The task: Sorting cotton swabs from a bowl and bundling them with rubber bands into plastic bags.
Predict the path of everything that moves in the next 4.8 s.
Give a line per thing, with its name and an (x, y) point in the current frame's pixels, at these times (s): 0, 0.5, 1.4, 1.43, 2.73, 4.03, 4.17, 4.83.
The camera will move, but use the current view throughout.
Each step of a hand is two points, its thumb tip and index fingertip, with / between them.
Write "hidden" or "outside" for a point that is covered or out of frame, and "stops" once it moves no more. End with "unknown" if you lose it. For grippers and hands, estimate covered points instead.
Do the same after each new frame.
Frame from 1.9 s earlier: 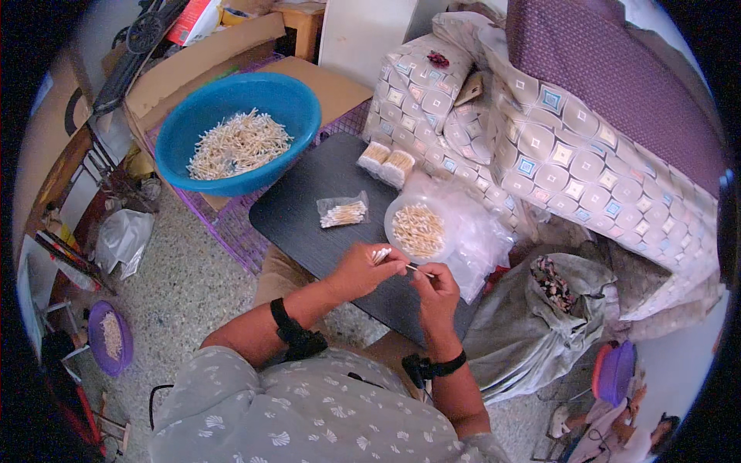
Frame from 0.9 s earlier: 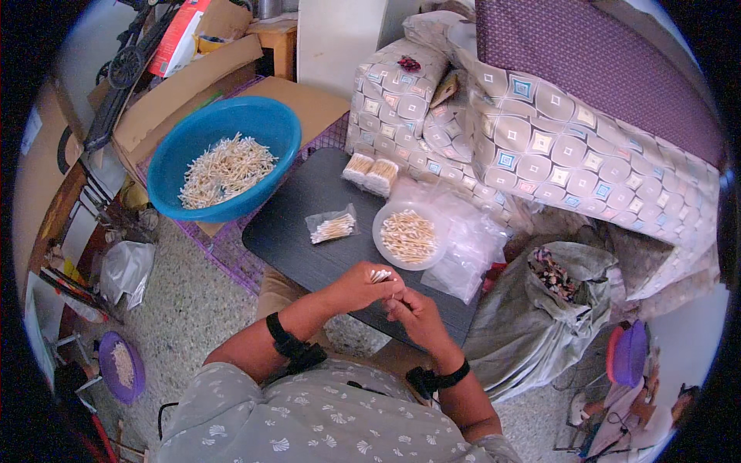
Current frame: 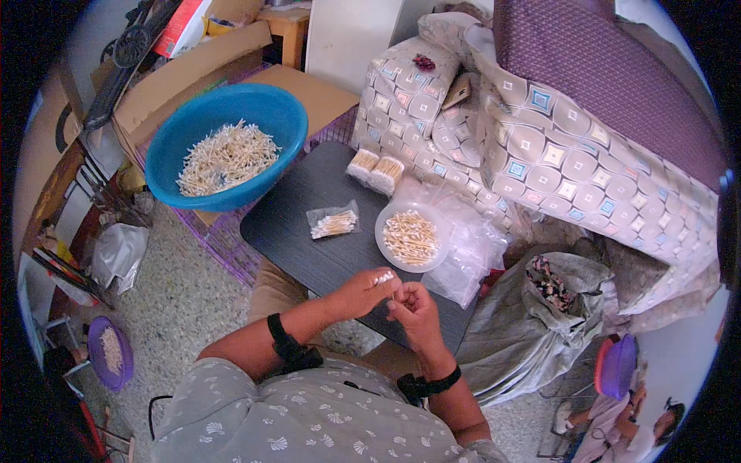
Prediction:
bunch of cotton swabs: (383, 278) (355, 241) (357, 245) (357, 246) (361, 272) (363, 275) (364, 268) (369, 277)
left hand: (398, 283)/(394, 297) (363, 240)/(355, 244) (364, 246)/(357, 246) (363, 245)/(357, 246) (387, 281)/(391, 278) (386, 283)/(385, 289) (385, 274)/(388, 281) (389, 288)/(392, 290)
right hand: (392, 301)/(397, 295) (425, 264)/(427, 259) (422, 228)/(424, 223) (424, 228)/(426, 222) (407, 292)/(403, 290) (400, 293)/(395, 292) (392, 296)/(389, 298) (384, 303)/(385, 301)

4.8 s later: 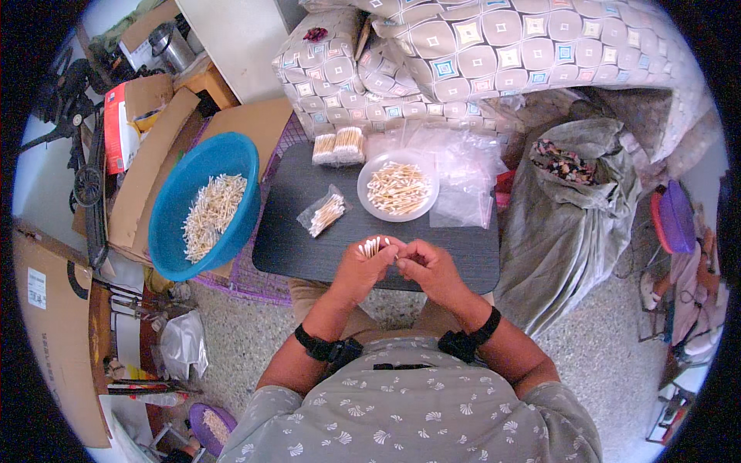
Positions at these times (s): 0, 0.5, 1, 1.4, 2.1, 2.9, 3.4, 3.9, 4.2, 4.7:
bunch of cotton swabs: (372, 247) (373, 249) (374, 246) (346, 225) (355, 225) (356, 223) (352, 222) (355, 205) (360, 214) (363, 218)
single cotton swab: hidden hidden hidden hidden hidden hidden (427, 179) (392, 223) (397, 228) (393, 216)
left hand: (394, 247)/(400, 247) (395, 246)/(403, 253) (391, 241)/(402, 252) (357, 218)/(375, 227) (358, 222)/(360, 219) (359, 221)/(360, 217) (356, 219)/(358, 218) (374, 199)/(390, 202) (388, 213)/(398, 216) (392, 216)/(401, 215)
right hand: (399, 263)/(400, 260) (398, 263)/(404, 258) (399, 267)/(402, 265) (405, 258)/(404, 255) (417, 192)/(413, 183) (415, 191)/(415, 184) (416, 185)/(419, 181) (397, 219)/(393, 222) (400, 226)/(392, 230) (401, 224)/(398, 226)

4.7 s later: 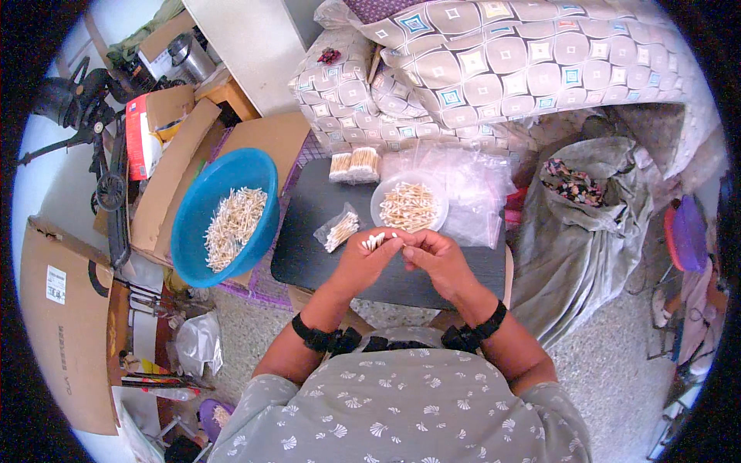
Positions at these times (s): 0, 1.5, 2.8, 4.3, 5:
bunch of cotton swabs: (373, 242) (377, 244) (339, 229) (369, 245) (361, 230)
single cotton swab: (401, 241) (402, 251) (366, 235) hidden hidden
left hand: (399, 241)/(408, 240) (401, 242)/(410, 248) (355, 222)/(369, 228) (370, 247)/(371, 239) (381, 228)/(394, 229)
right hand: (408, 249)/(406, 250) (401, 260)/(409, 257) (412, 256)/(413, 252) (414, 208)/(412, 203) (405, 256)/(402, 255)

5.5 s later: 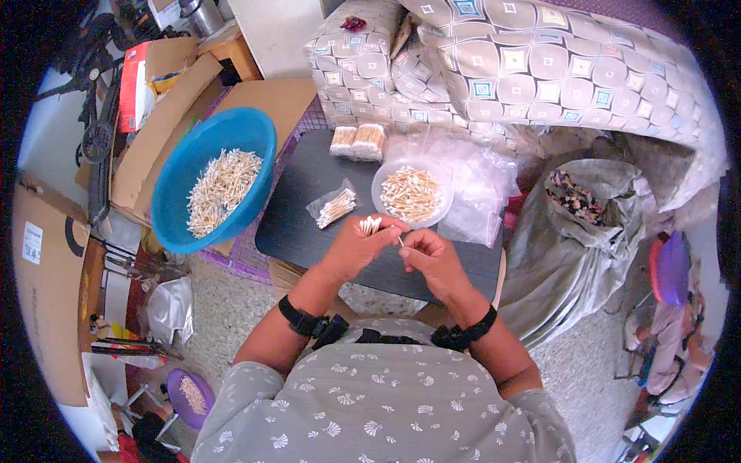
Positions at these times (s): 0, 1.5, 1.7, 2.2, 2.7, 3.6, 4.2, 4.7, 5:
bunch of cotton swabs: (369, 226) (384, 236) (372, 226) (366, 226) (384, 233) (359, 225) (363, 229) (357, 224) (369, 219)
single cotton swab: hidden hidden hidden hidden hidden hidden hidden (415, 204) (405, 248)
left hand: (399, 230)/(404, 230) (405, 243)/(407, 248) (399, 234)/(405, 236) (397, 233)/(404, 233) (403, 237)/(407, 246) (365, 222)/(365, 218) (365, 229)/(368, 222) (364, 223)/(366, 216) (384, 220)/(394, 224)
right hand: (404, 250)/(405, 250) (414, 243)/(414, 241) (410, 247)/(411, 248) (407, 254)/(408, 254) (401, 254)/(409, 248) (425, 214)/(426, 206) (416, 194)/(412, 189) (415, 207)/(413, 205) (409, 239)/(404, 243)

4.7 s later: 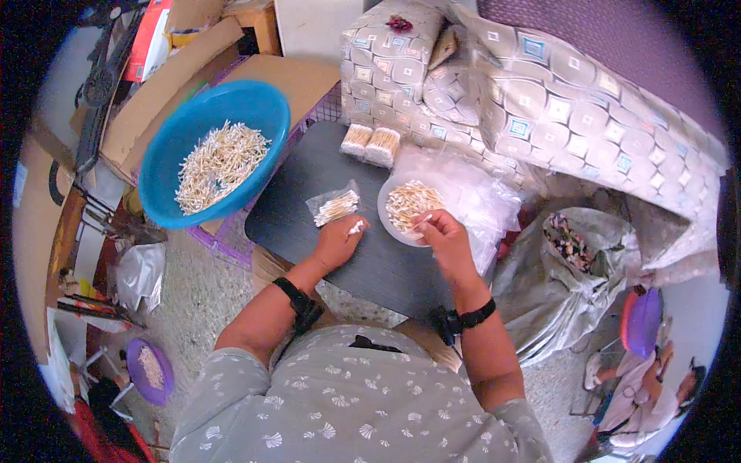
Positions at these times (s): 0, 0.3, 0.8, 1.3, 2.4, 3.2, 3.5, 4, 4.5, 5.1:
bunch of cotton swabs: (355, 227) (373, 227) (374, 238) (381, 248) (375, 240) (382, 249) (383, 252) (386, 250) (373, 235) (367, 233)
single cotton swab: (423, 221) (405, 264) (398, 262) (402, 259) (410, 261) (401, 262) (401, 263) (398, 266) (382, 259) hidden
left hand: (363, 227)/(366, 220) (388, 231)/(396, 236) (397, 248)/(403, 250) (405, 256)/(411, 262) (397, 251)/(399, 254) (403, 254)/(406, 263) (406, 258)/(408, 268) (403, 255)/(402, 270) (388, 238)/(390, 254) (372, 231)/(373, 230)
right hand: (422, 224)/(420, 222) (411, 256)/(404, 258) (401, 268)/(392, 269) (402, 266)/(403, 269) (408, 265)/(408, 268) (398, 273)/(400, 274) (398, 272)/(401, 274) (394, 274)/(397, 273) (403, 267)/(403, 262) (447, 217)/(450, 206)

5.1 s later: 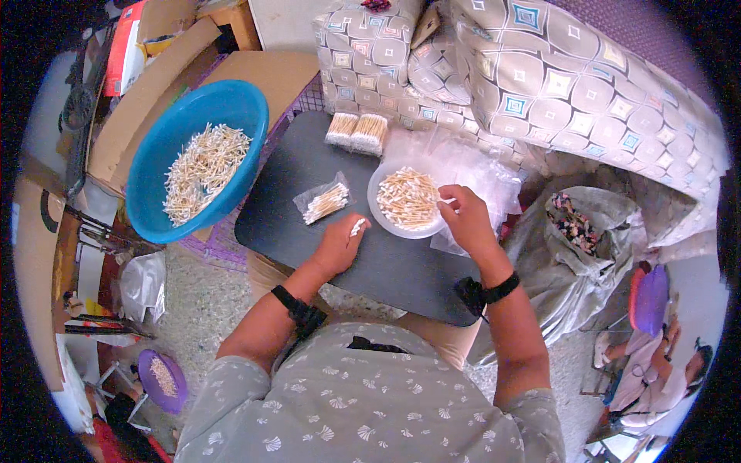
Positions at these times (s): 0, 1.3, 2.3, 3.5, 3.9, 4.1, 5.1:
bunch of cotton swabs: (358, 227) (343, 214) (377, 250) (374, 248) (369, 246) (376, 248) (369, 236)
single cotton swab: hidden (411, 225) (399, 257) (396, 273) (394, 264) (398, 265) (384, 261)
left hand: (363, 225)/(364, 224) (362, 216)/(365, 212) (402, 257)/(406, 265) (399, 256)/(404, 256) (394, 248)/(399, 256) (401, 253)/(406, 261) (386, 238)/(390, 255)
right hand: (441, 205)/(443, 193) (412, 224)/(409, 222) (397, 273)/(398, 275) (394, 272)/(393, 275) (393, 274)/(393, 277) (396, 274)/(397, 276) (390, 274)/(391, 273)

